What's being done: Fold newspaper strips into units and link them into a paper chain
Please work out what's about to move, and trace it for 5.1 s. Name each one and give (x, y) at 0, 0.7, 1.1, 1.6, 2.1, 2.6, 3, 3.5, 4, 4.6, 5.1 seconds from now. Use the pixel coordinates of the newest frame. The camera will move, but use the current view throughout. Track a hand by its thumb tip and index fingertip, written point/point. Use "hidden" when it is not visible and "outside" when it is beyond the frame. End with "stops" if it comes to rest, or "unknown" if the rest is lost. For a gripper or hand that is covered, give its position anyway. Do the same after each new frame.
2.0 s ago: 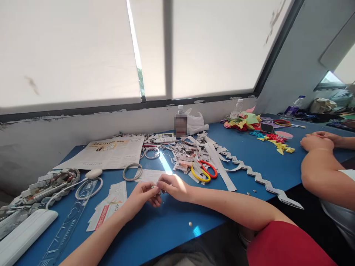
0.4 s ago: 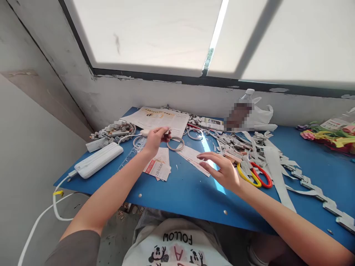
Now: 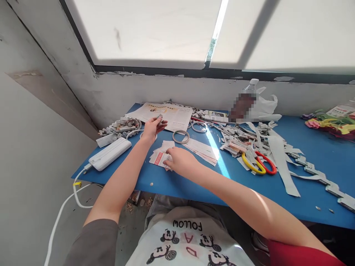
newspaper strip with red print: (162, 160) (182, 160) (197, 145) (201, 159) (199, 160) (198, 161) (199, 161) (200, 161) (200, 161) stops
short folded newspaper chain: (160, 120) hidden hidden hidden hidden hidden hidden hidden hidden hidden (169, 145)
left hand: (162, 117)/(162, 120) (173, 139)/(171, 136) (194, 148)/(192, 153) (196, 156)/(197, 153) (192, 156)/(191, 156) (187, 158)/(187, 160) (194, 158)/(190, 157) (193, 158)/(193, 159) (194, 162)/(189, 164) (190, 160)/(191, 161) (195, 163)/(191, 166)
right hand: (165, 164)/(167, 160) (181, 160)/(178, 149) (198, 150)/(198, 151) (202, 159)/(200, 153) (204, 157)/(200, 156) (204, 161)/(205, 162) (202, 158)/(202, 156) (207, 159)/(205, 160) (204, 162)/(206, 164) (208, 166)/(205, 166) (206, 168)/(205, 167)

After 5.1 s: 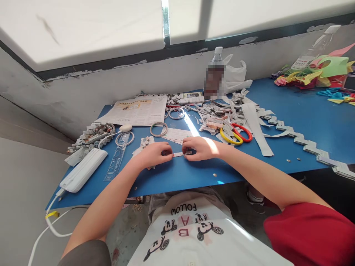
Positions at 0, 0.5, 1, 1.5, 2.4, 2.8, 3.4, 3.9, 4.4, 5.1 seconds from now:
newspaper strip with red print: (178, 154) (180, 154) (178, 145) (181, 147) (175, 142) (174, 142) (173, 144) (172, 139) (170, 143) (171, 140)
left hand: (173, 155)/(171, 159) (176, 157)/(174, 155) (176, 150)/(176, 154) (172, 150)/(175, 155) (154, 136)/(155, 131) (163, 137)/(162, 135) (173, 145)/(172, 144) (170, 137)/(170, 140) (170, 138)/(166, 138) (173, 141)/(170, 139)
right hand: (186, 157)/(186, 156) (184, 155)/(188, 152) (179, 150)/(181, 152) (188, 145)/(192, 149) (174, 143)/(175, 141) (174, 145)/(175, 144) (171, 147)/(173, 148) (173, 146)/(171, 137) (176, 149)/(172, 149) (173, 144)/(175, 136)

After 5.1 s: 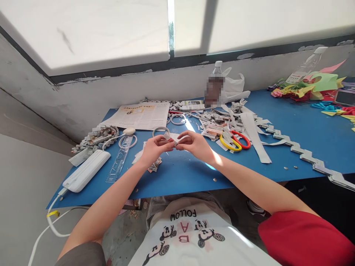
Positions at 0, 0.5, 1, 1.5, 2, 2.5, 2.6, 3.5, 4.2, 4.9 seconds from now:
newspaper strip with red print: (174, 143) (175, 142) (180, 144) (178, 150) (180, 153) (179, 147) stops
left hand: (176, 144)/(173, 142) (177, 145)/(176, 148) (181, 152)/(182, 152) (180, 152)/(179, 156) (182, 155)/(181, 158) (180, 151)/(180, 153) (179, 150)/(179, 151) (178, 146)/(179, 148) (177, 146)/(182, 142) (180, 145)/(178, 152)
right hand: (176, 147)/(178, 140) (176, 148)/(177, 141) (180, 143)/(174, 144) (183, 152)/(182, 151) (183, 157)/(186, 157) (180, 150)/(180, 148) (179, 149)/(181, 147) (179, 147)/(184, 149) (177, 149)/(177, 145) (177, 149)/(177, 147)

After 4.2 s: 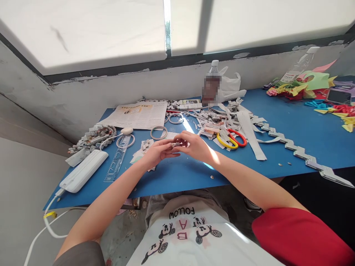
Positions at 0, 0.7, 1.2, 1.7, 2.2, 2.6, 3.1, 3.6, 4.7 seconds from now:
short folded newspaper chain: (146, 146) (146, 146) (146, 146) (146, 146) (146, 146) (145, 143) (144, 139) (159, 142) (168, 147)
left hand: (174, 145)/(179, 141) (178, 144)/(176, 151) (176, 147)/(172, 154) (175, 147)/(173, 154) (173, 152)/(172, 156) (154, 136)/(148, 136) (147, 139)/(146, 141) (161, 136)/(165, 133) (170, 145)/(171, 141)
right hand: (175, 148)/(175, 144) (174, 148)/(174, 146) (174, 151)/(174, 147) (174, 150)/(175, 148) (174, 155)/(179, 152) (174, 143)/(178, 143) (175, 142)/(175, 140) (179, 142)/(176, 138) (171, 147)/(172, 149)

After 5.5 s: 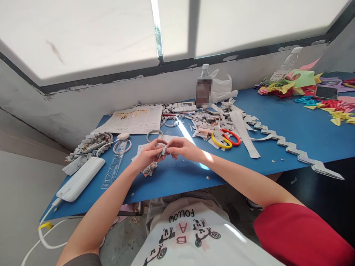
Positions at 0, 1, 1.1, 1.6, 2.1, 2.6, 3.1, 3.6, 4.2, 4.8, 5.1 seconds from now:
right hand: (166, 151)/(166, 152) (170, 144)/(169, 145) (171, 144)/(170, 145) (173, 148)/(170, 146) (173, 147)/(169, 146) (172, 148)/(168, 146) (172, 148)/(168, 148) (172, 148)/(168, 148) (171, 151)/(168, 150) stops

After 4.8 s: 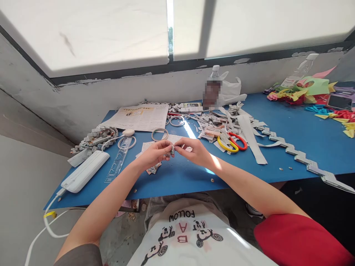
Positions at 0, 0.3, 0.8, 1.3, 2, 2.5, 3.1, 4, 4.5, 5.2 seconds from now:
short folded newspaper chain: (170, 152) (170, 151) (171, 151) (172, 151) (168, 149) (171, 150) (173, 154) (170, 145) stops
right hand: (176, 149)/(173, 150) (176, 150)/(173, 151) (177, 149)/(175, 151) (177, 148)/(176, 150) (183, 148)/(178, 148) (173, 147)/(175, 150) (175, 153)/(178, 156) (179, 143)/(178, 144) (176, 147)/(173, 147) (177, 147)/(176, 148)

